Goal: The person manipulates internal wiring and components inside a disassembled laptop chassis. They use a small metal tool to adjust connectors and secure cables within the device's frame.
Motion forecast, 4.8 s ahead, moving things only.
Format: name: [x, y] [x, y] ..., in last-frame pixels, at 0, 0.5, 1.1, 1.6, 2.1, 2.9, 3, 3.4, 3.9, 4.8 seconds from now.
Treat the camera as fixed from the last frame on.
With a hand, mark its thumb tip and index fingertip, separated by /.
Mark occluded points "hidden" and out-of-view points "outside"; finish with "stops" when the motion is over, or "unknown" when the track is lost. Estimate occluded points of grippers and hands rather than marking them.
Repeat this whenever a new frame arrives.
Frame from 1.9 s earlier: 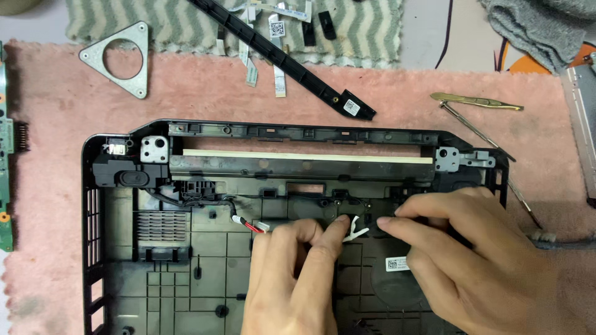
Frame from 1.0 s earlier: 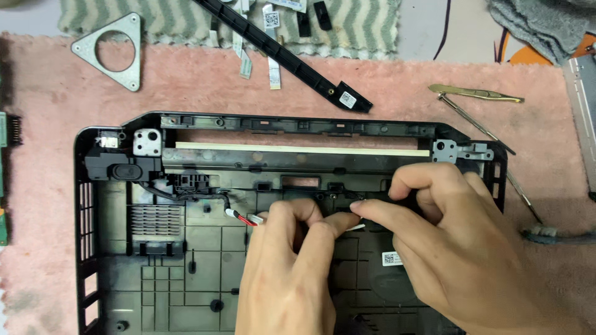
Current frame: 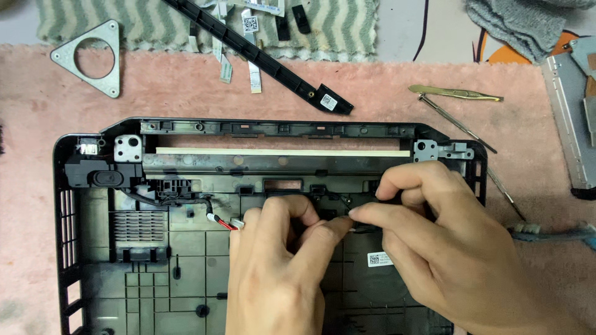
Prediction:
thin black cable with white sleeves: [352, 229] [342, 225] [333, 223] [333, 221] [335, 220] [325, 220] [325, 220] [322, 217] [323, 214] [323, 210]
left hand: [334, 231]/[349, 216] [306, 233]/[326, 218] [306, 221]/[313, 226] [305, 222]/[311, 220] [308, 233]/[317, 236] [293, 242]/[300, 249] [292, 247]/[301, 246] [295, 249]/[301, 236] [296, 246]/[308, 224] [307, 244]/[308, 205]
right hand: [394, 216]/[363, 209] [371, 226]/[379, 207] [393, 233]/[367, 214] [379, 251]/[356, 230] [370, 222]/[358, 212] [349, 244]/[335, 230] [352, 244]/[336, 230] [357, 248]/[328, 225] [365, 251]/[326, 220] [355, 260]/[325, 219]

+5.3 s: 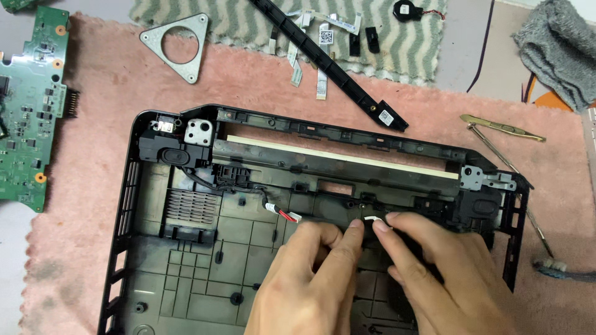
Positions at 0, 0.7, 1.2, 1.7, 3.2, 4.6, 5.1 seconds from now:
left hand: [348, 264]/[362, 221] [344, 258]/[338, 274] [348, 266]/[344, 263] [343, 257]/[341, 262] [358, 277]/[351, 291] [358, 279]/[354, 284] [363, 283]/[362, 286]
right hand: [400, 262]/[376, 219] [403, 269]/[372, 237] [397, 281]/[379, 259] [400, 278]/[386, 267] [405, 282]/[401, 279] [398, 282]/[354, 255] [369, 289]/[358, 257]

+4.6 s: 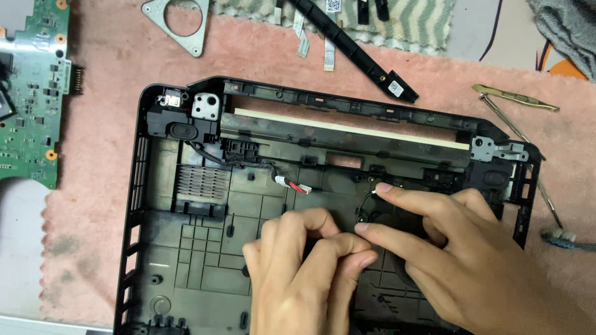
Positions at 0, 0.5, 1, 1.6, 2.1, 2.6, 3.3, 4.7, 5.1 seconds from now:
thin black cable with white sleeves: [372, 193] [373, 193] [377, 196] [373, 193] [375, 195] [375, 194] [382, 195] stops
left hand: [368, 246]/[364, 251] [372, 250]/[371, 253] [340, 265]/[337, 232] [319, 269]/[340, 226] [319, 268]/[344, 225] [301, 255]/[345, 224] [308, 256]/[345, 223] [333, 269]/[379, 229] [330, 271]/[375, 232]
right hand: [407, 253]/[363, 227] [378, 259]/[367, 228] [385, 237]/[370, 221] [392, 229]/[367, 228] [383, 223]/[374, 218] [392, 228]/[375, 226] [372, 249]/[373, 237] [559, 254]/[503, 222] [548, 184]/[548, 169]

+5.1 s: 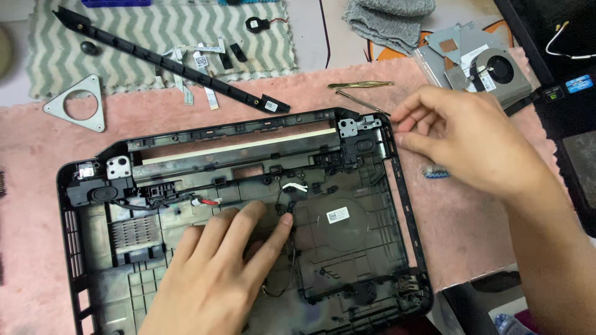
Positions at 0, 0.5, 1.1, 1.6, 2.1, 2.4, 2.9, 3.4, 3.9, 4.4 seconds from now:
silver precision screwdriver: [400, 133] [432, 126] [304, 198] [304, 205] [370, 132] [334, 144] [330, 159] [327, 161] [327, 160] [385, 107]
left hand: [260, 262]/[286, 218] [265, 289]/[270, 250] [280, 273]/[268, 268] [268, 273]/[260, 277] [280, 276]/[273, 264] [293, 262]/[280, 248] [294, 237]/[283, 235] [290, 239]/[283, 239] [289, 239]/[283, 244] [291, 236]/[288, 242]
right hand: [400, 138]/[396, 128] [442, 112]/[434, 111] [296, 206]/[309, 188] [291, 217]/[304, 199] [360, 116]/[383, 115] [320, 152]/[332, 137] [317, 163]/[327, 155] [317, 164]/[328, 155] [319, 163]/[328, 155] [378, 103]/[379, 98]

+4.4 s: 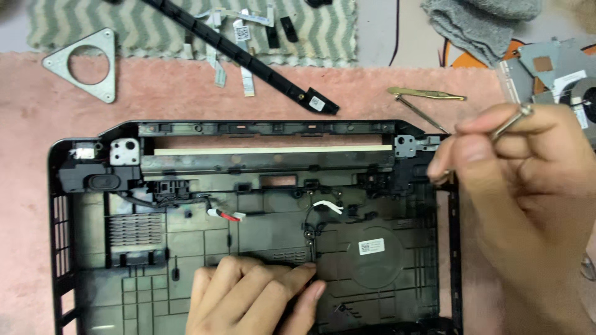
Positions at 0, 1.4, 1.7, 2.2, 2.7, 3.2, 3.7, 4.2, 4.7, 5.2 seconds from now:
silver precision screwdriver: [481, 145] [384, 195] [382, 211] [389, 228] [396, 232] [390, 231] [391, 224] [388, 215] [500, 161] [519, 161]
left hand: [320, 274]/[314, 279] [338, 263]/[318, 240] [325, 261]/[308, 243] [310, 222]/[299, 229] [309, 224]/[299, 233] [316, 228]/[307, 227] [385, 247]/[362, 209] [389, 242]/[368, 205] [391, 242]/[371, 206] [387, 240]/[373, 208]
right hand: [469, 136]/[472, 129] [384, 195]/[377, 192] [387, 218]/[378, 199] [393, 219]/[378, 201] [395, 219]/[379, 203] [393, 215]/[377, 201] [405, 229]/[380, 196] [409, 216]/[387, 204] [477, 153]/[453, 143] [531, 145]/[483, 153]

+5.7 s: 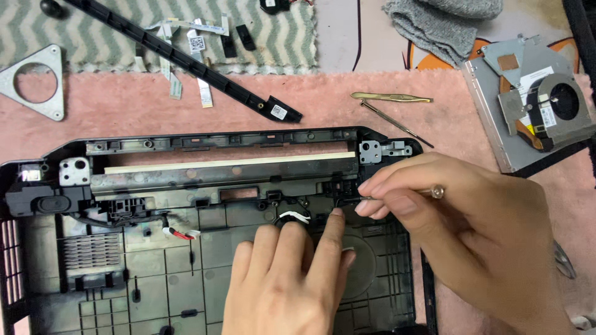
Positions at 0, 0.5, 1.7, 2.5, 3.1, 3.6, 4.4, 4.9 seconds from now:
silver precision screwdriver: [389, 195] [375, 211] [362, 242] [389, 252] [380, 248] [377, 250] stops
left hand: [352, 243]/[335, 211] [339, 265]/[319, 233] [309, 245]/[304, 221] [323, 256]/[309, 218] [354, 243]/[335, 207] [369, 245]/[331, 204] [344, 250]/[330, 209] [349, 253]/[332, 211]
right hand: [393, 185]/[375, 195] [369, 204]/[349, 217] [394, 297]/[340, 254] [411, 291]/[377, 240] [398, 310]/[360, 243] [394, 303]/[360, 242] [384, 299]/[353, 252] [378, 299]/[353, 252]

